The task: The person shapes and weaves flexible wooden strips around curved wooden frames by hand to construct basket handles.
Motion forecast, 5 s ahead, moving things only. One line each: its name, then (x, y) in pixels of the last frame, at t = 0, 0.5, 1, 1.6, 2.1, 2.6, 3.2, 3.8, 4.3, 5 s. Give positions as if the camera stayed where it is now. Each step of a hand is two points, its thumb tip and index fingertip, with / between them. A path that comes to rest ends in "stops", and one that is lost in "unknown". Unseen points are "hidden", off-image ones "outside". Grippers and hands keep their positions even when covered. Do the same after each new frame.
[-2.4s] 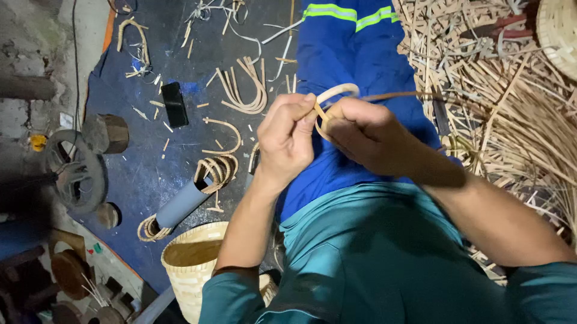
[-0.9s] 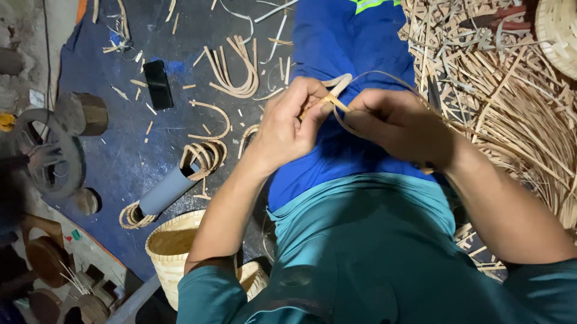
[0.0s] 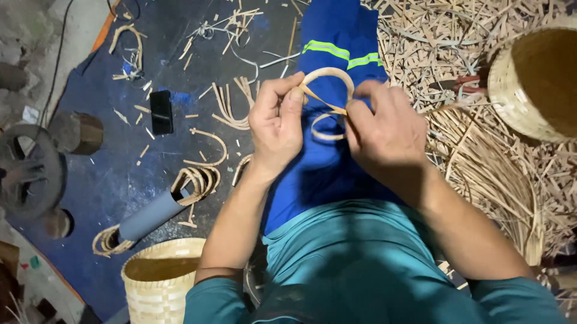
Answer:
U-shaped wooden handle frame: (311, 76) (310, 93) (318, 103) (343, 136) (328, 97) (324, 93) (344, 120) (306, 78) (304, 84) (325, 106)
thin flexible binding strip: (335, 112) (328, 137) (350, 132) (354, 102) (342, 131) (343, 122) (348, 121) (343, 142) (324, 118) (344, 134)
left hand: (298, 90)/(300, 81) (290, 98)/(301, 94) (303, 110)/(311, 100) (329, 141)/(337, 135) (319, 105)/(322, 98) (306, 104)/(312, 91) (335, 121)/(336, 115) (291, 90)/(295, 75) (291, 96)/(296, 83) (310, 110)/(319, 100)
right hand: (348, 117)/(353, 112) (324, 152)/(322, 148) (356, 137)/(351, 146) (356, 95)/(357, 100) (347, 144)/(347, 146) (351, 138)/(348, 133) (370, 124)/(362, 117) (353, 176)/(345, 125) (329, 130)/(321, 137) (353, 111)/(354, 118)

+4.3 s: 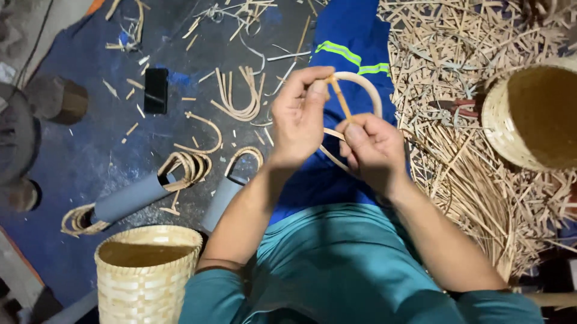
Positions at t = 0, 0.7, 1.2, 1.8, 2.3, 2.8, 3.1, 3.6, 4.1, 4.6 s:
U-shaped wooden handle frame: (337, 76) (352, 103) (347, 119) (326, 104) (311, 85) (333, 95) (351, 125) (344, 103) (342, 102) (332, 112)
thin flexible binding strip: (346, 115) (354, 136) (351, 136) (366, 140) (353, 143) (340, 132) (361, 113) (347, 128) (346, 131) (341, 138)
left hand: (321, 86)/(329, 73) (336, 104)/(347, 96) (335, 119)/(339, 114) (314, 111)/(319, 102) (298, 96)/(302, 83) (320, 101)/(328, 92) (343, 123)/(349, 121) (332, 106)/(339, 97) (330, 105)/(338, 96) (324, 117)/(327, 110)
right hand: (350, 128)/(338, 134) (368, 115)/(366, 122) (361, 160)/(357, 151) (371, 163)/(377, 156) (406, 133)/(406, 117) (344, 143)/(341, 149) (366, 105)/(367, 110) (353, 136)/(342, 141) (353, 141)/(344, 148) (346, 151)/(341, 151)

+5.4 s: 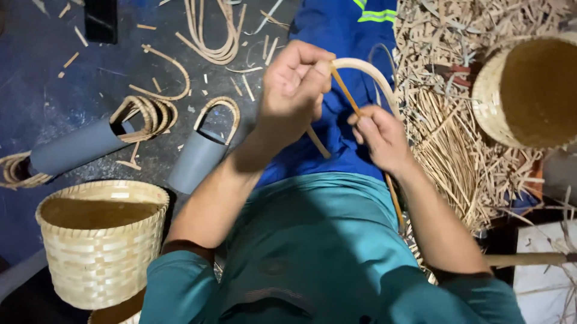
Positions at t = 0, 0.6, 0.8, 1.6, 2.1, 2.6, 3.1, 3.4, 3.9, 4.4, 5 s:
U-shaped wooden handle frame: (337, 63) (382, 114) (367, 71) (366, 90) (320, 71) (328, 79) (343, 75) (336, 79) (343, 97) (339, 88) (333, 81)
thin flexible binding strip: (353, 106) (384, 70) (400, 92) (382, 59) (329, 116) (340, 103) (345, 99) (343, 101) (350, 103) (347, 103) (328, 107)
left hand: (325, 65)/(329, 62) (372, 111)/(371, 112) (353, 73)/(357, 72) (356, 86)/(360, 85) (308, 72)/(314, 65) (316, 83)/(325, 76) (332, 73)/(339, 69) (327, 83)/(335, 79) (331, 94)/(337, 88) (330, 91)/(340, 87) (328, 83)/(335, 72)
right hand: (360, 119)/(352, 122) (401, 43)/(397, 45) (420, 107)/(412, 101) (412, 47)/(415, 45) (333, 137)/(334, 137) (352, 118)/(349, 124) (355, 129)/(352, 121) (352, 111)/(344, 122) (352, 115)/(350, 106) (351, 97)/(350, 99) (335, 129)/(327, 126)

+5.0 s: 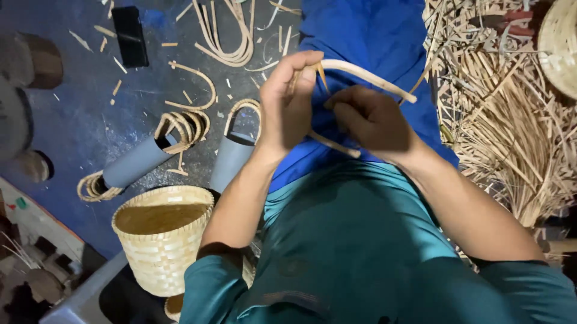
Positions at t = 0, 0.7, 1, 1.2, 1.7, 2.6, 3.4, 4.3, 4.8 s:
U-shaped wooden handle frame: (319, 65) (327, 77) (328, 80) (345, 91) (335, 68) (343, 70) (366, 96) (341, 68) (350, 58)
thin flexible binding strip: (326, 90) (338, 101) (336, 99) (352, 65) (339, 90) (340, 88) (377, 62) (369, 88) (374, 100)
left hand: (313, 68)/(319, 54) (320, 76)/(324, 70) (319, 81)/(325, 71) (338, 91)/(344, 87) (323, 75)/(330, 65) (331, 76)/(339, 63) (361, 100)/(361, 94) (328, 73)/(339, 60) (343, 60)/(355, 50)
right hand: (337, 113)/(329, 111) (340, 121)/(348, 119) (344, 114)/(345, 120) (359, 50)/(365, 46) (347, 110)/(346, 115) (352, 116)/(355, 114) (400, 56)/(397, 50) (384, 107)/(366, 97) (388, 125)/(387, 119)

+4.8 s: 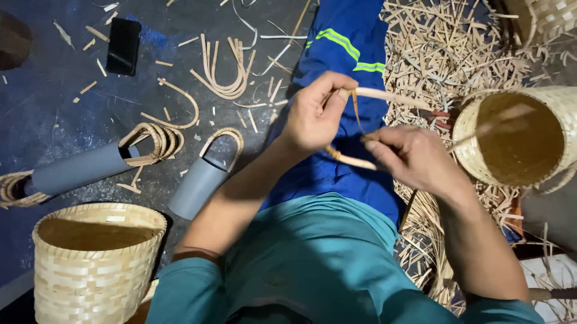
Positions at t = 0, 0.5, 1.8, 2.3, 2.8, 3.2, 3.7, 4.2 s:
U-shaped wooden handle frame: (350, 92) (372, 125) (372, 115) (342, 54) (363, 101) (354, 105) (358, 122) (361, 129)
thin flexible binding strip: (361, 128) (399, 97) (414, 101) (370, 95) (352, 114) (358, 114) (372, 124) (369, 143)
left hand: (345, 92)/(354, 86) (369, 127)/(370, 123) (364, 122)/(366, 116) (326, 70)/(338, 50) (352, 119)/(355, 99) (343, 106)/(353, 95) (360, 121)/(362, 115) (356, 128)/(364, 126)
right hand: (371, 148)/(369, 145) (428, 73)/(428, 70) (402, 150)/(420, 142) (452, 179)/(467, 153) (352, 119)/(339, 129) (362, 122)/(358, 112) (382, 132)/(384, 123) (370, 149)/(370, 157)

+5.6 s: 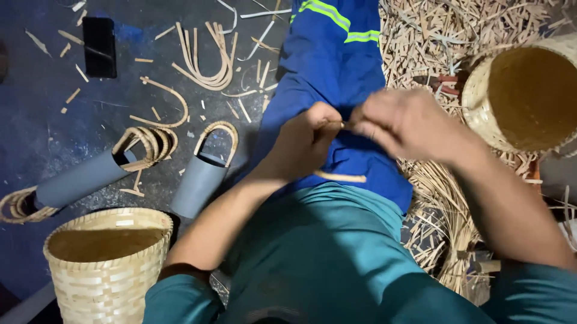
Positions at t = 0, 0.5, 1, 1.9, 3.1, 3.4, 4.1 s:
U-shaped wooden handle frame: (337, 126) (353, 114) (342, 105) (316, 90) (298, 95) (306, 94) (309, 96)
thin flexible binding strip: (348, 126) (384, 181) (346, 113) (353, 100) (379, 116) (377, 108) (369, 98)
large brass-handled scissors: hidden hidden hidden hidden (381, 160) (405, 171) (409, 192)
left hand: (338, 124)/(335, 122) (350, 120)/(354, 115) (334, 111)/(339, 97) (307, 99)/(317, 96) (294, 91)/(301, 89) (306, 93)/(311, 92) (305, 93)/(309, 92)
right hand: (360, 128)/(362, 123) (361, 153)/(357, 147) (353, 118)/(344, 113) (363, 108)/(370, 97) (380, 179)/(389, 177) (401, 182)/(408, 177) (410, 198)/(402, 211)

